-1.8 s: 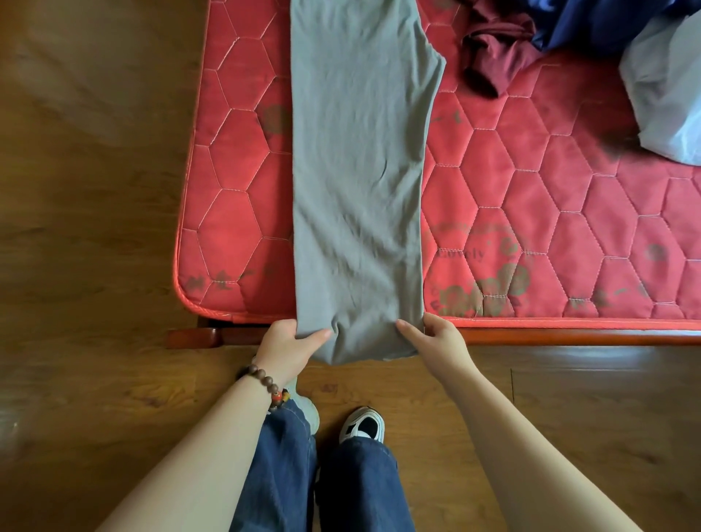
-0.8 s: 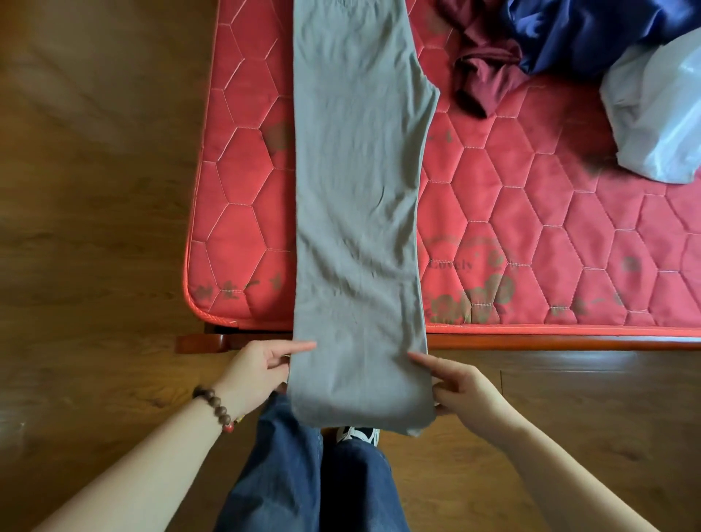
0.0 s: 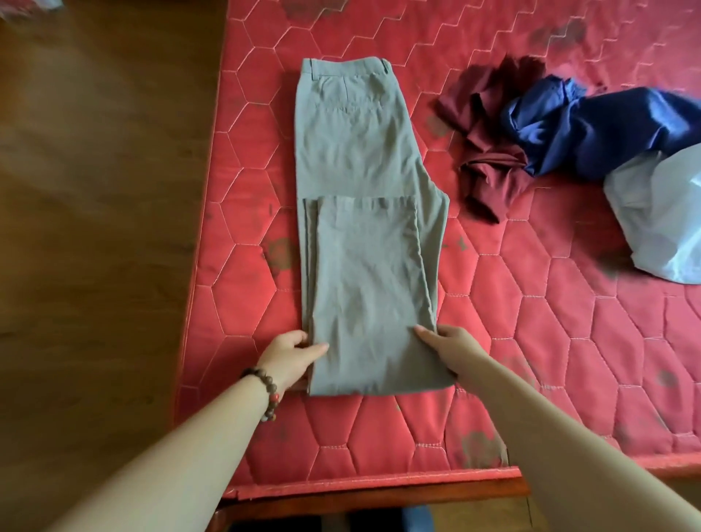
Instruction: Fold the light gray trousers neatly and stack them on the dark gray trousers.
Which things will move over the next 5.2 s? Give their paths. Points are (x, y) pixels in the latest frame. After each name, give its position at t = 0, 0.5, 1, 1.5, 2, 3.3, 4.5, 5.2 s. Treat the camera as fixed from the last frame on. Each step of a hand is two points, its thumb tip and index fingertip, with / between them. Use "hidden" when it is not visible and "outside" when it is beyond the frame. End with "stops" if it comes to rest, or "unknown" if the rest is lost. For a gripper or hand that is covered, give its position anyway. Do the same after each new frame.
light gray trousers: (367, 236) (368, 231) (366, 225) (365, 213) (365, 206) (364, 213) (361, 207) (360, 197)
left hand: (327, 346)/(323, 352) (336, 256)/(316, 236) (320, 212)/(309, 220) (325, 183)/(319, 191) (310, 203)/(314, 218) (346, 314)/(348, 285) (340, 185)/(332, 154) (324, 121)/(314, 115)
right hand: (411, 326)/(415, 343) (404, 244)/(412, 221) (408, 199)/(411, 204) (402, 183)/(405, 182) (405, 192)/(406, 210) (391, 310)/(386, 285) (379, 184)/(374, 159) (386, 125)/(391, 121)

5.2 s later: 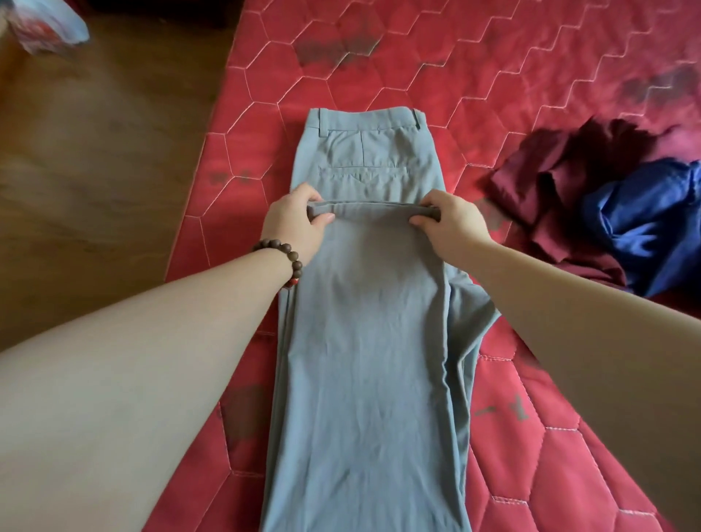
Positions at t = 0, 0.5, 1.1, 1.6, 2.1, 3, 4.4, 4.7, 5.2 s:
light gray trousers: (370, 313) (369, 320) (369, 351) (370, 352) (371, 377) (378, 347) (373, 349) (372, 342) (375, 363)
left hand: (328, 210)/(315, 200) (287, 260)/(298, 263) (276, 314)/(286, 313) outside (306, 416)/(302, 373) (322, 254)/(332, 231) (305, 489)/(283, 463) (346, 487)/(327, 423) (335, 355)/(315, 307)
right hand: (414, 216)/(421, 208) (434, 285)/(443, 250) (440, 318)/(447, 297) outside/(445, 519) (425, 410)/(417, 385) (433, 270)/(429, 246) (440, 495)/(454, 461) (393, 458)/(403, 396) (351, 330)/(331, 296)

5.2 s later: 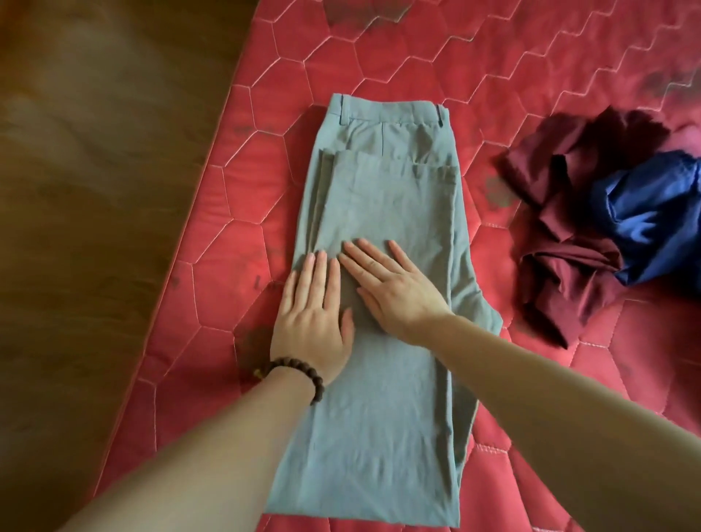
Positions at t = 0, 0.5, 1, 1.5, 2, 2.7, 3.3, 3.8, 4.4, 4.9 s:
light gray trousers: (381, 318) (387, 273) (388, 278) (383, 299) (381, 311) (391, 264) (392, 261) (388, 263) (394, 269) (388, 264)
left hand: (345, 307)/(329, 262) (349, 312)/(329, 265) (348, 310)/(329, 262) (311, 296)/(325, 266) (268, 346)/(346, 332) (318, 274)/(323, 271) (359, 298)/(359, 255) (370, 310)/(362, 251) stops
right hand: (361, 286)/(344, 253) (380, 154)/(383, 122) (450, 203)/(463, 165) (497, 320)/(470, 278) (458, 373)/(405, 356) (454, 295)/(453, 304) (368, 309)/(366, 271) (423, 284)/(418, 264) (415, 185)/(421, 164) (404, 224)/(414, 187)

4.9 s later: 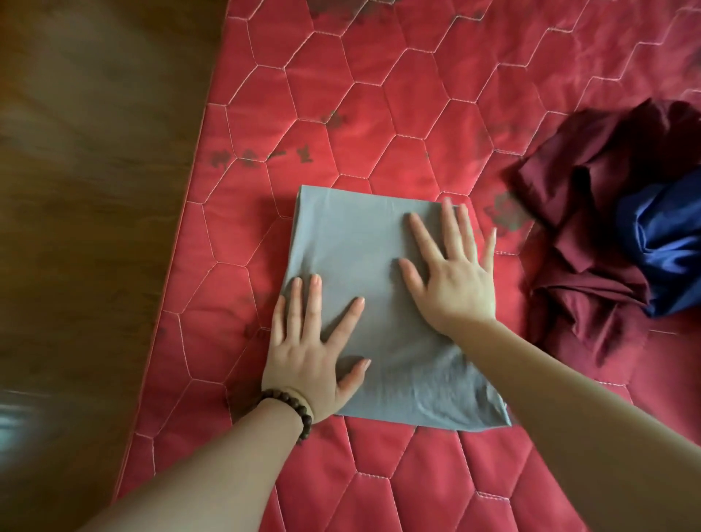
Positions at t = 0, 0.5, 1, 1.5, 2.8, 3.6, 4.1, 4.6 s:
light gray trousers: (383, 305) (383, 306) (379, 310) (368, 466) hidden hidden hidden outside
left hand: (362, 354)/(354, 292) (362, 356)/(353, 294) (339, 289)/(330, 246) (321, 455)/(311, 391) unknown
right hand: (400, 259)/(411, 215) (416, 293)/(440, 250) (418, 312)/(441, 270) (410, 460)/(439, 395) unknown

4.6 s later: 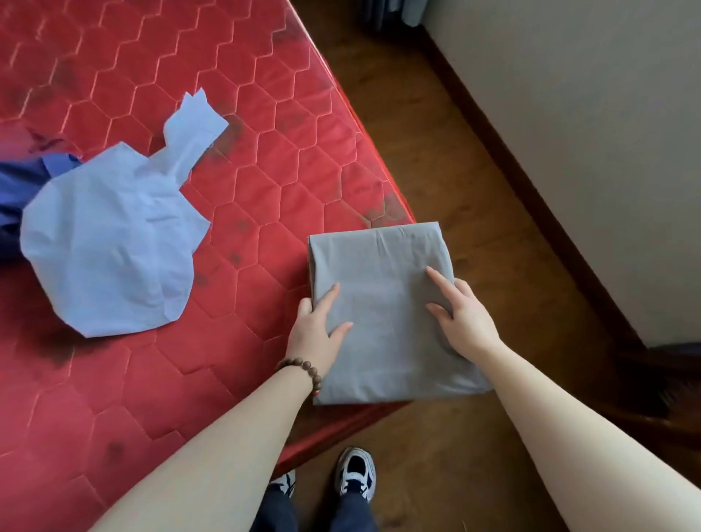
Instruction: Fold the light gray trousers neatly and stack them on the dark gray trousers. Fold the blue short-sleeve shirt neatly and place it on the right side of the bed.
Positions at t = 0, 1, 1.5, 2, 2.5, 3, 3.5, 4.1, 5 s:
blue short-sleeve shirt: (24, 192) (24, 192) (24, 192) (24, 192) (24, 192) (24, 192) (9, 212) (28, 312) outside
left hand: (348, 323)/(335, 282) (375, 351)/(348, 300) (322, 363)/(286, 309) outside outside outside outside outside unknown
right hand: (429, 300)/(427, 267) (403, 338)/(412, 306) (416, 342)/(429, 302) (114, 432)/(112, 344) outside outside (13, 264)/outside (41, 340)/(20, 322) unknown

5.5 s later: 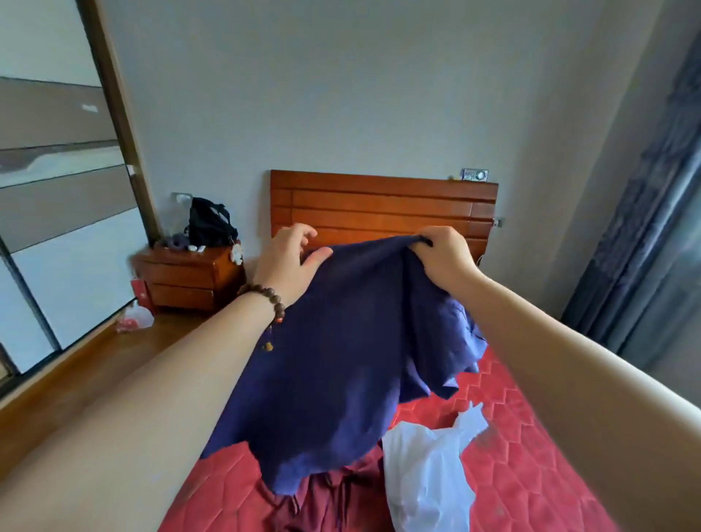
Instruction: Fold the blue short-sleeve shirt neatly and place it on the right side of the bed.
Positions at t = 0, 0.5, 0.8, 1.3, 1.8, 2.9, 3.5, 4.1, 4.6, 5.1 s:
blue short-sleeve shirt: (345, 351) (397, 364) (403, 355) (395, 355) (395, 329) (396, 319) (387, 315) (407, 311) (396, 321) (365, 322)
left hand: (326, 248)/(314, 237) (385, 256)/(381, 269) (397, 236)/(386, 249) (425, 294)/(435, 194) (413, 205)/(420, 204) (353, 180)/(352, 173) (335, 162)/(331, 172) (347, 167)/(352, 182) (404, 187)/(391, 203) (395, 217)/(396, 212)
right hand: (415, 245)/(416, 259) (399, 229)/(400, 221) (399, 291)/(394, 243) (429, 211)/(413, 206) (430, 184)/(420, 178) (474, 200)/(462, 185) (466, 174)/(459, 177) (480, 163)/(475, 179) (414, 188)/(420, 189) (421, 192)/(423, 149)

